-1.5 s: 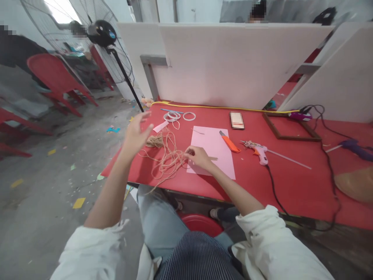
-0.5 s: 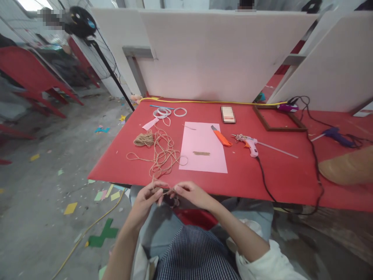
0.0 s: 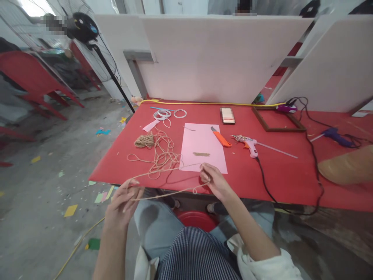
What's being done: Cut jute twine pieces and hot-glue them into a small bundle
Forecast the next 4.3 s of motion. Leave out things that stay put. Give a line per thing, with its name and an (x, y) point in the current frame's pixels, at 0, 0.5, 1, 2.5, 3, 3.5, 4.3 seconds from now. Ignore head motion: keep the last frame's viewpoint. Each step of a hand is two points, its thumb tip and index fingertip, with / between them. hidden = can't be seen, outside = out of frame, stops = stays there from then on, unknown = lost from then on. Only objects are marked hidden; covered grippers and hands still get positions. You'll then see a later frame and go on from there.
long tangled jute twine: (162, 154) (160, 155) (161, 156) (153, 151) (153, 150) (148, 146) (152, 149)
left hand: (134, 192)/(136, 184) (145, 210)/(154, 206) (151, 139)/(152, 137) (187, 140)/(186, 141) (184, 139)/(184, 140) (173, 131)/(173, 133) (192, 141)/(193, 142)
right hand: (203, 165)/(202, 171) (213, 170)/(209, 175) (184, 184)/(178, 184) unknown

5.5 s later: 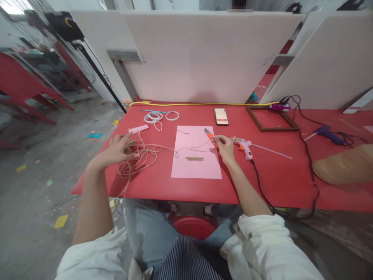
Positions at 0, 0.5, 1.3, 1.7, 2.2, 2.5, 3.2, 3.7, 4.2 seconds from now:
long tangled jute twine: (133, 160) (132, 156) stops
right hand: (215, 135)/(213, 139) (220, 134)/(217, 137) (203, 136)/(202, 139) (203, 139)/(203, 139) (197, 138)/(198, 142) (198, 140)/(199, 142) (199, 155)/(196, 157) (203, 156)/(202, 158) (206, 156)/(204, 159)

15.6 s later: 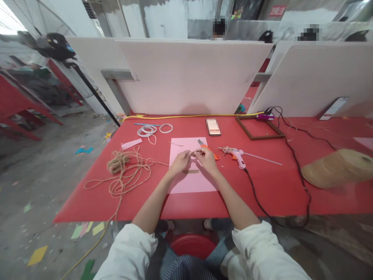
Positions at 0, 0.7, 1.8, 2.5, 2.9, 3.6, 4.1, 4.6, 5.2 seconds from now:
orange utility knife: (205, 147) (205, 147) (205, 147) (184, 161) (191, 150) (185, 152) (141, 160) (145, 161) (152, 159)
left hand: (193, 152)/(192, 159) (195, 154)/(190, 162) (195, 153)/(194, 159) (169, 148)/(172, 150) (179, 144)/(178, 152) (175, 150)/(175, 153) (143, 168)/(144, 163) (160, 166)/(156, 154) (169, 166)/(159, 148)
right hand: (195, 152)/(194, 154) (196, 151)/(193, 150) (197, 149)/(196, 151) (195, 166)/(193, 167) (196, 150)/(195, 152) (196, 152)/(192, 155) (156, 154)/(154, 157) (164, 153)/(163, 156) (168, 152)/(166, 155)

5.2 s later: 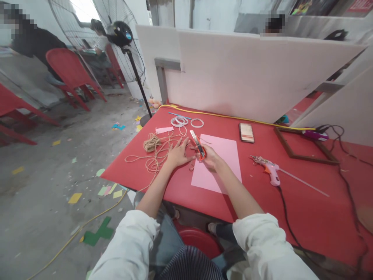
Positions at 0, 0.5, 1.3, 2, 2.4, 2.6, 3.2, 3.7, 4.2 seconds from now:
long tangled jute twine: (156, 152) (155, 153) (152, 155) (158, 156) (162, 155) stops
orange utility knife: (198, 146) (201, 148) (208, 144) (212, 149) (217, 148) stops
left hand: (195, 158)/(189, 139) (193, 157)/(188, 140) (187, 157)/(184, 143) (205, 153)/(207, 150) (213, 154)/(213, 150) (217, 157)/(215, 153) (217, 155)/(213, 155) (217, 154)/(211, 156) (211, 148)/(215, 156)
right hand: (198, 145)/(196, 147) (201, 146)/(197, 149) (207, 144)/(206, 146) (213, 150)/(212, 150) (218, 151)/(217, 153) (219, 152)/(218, 155) stops

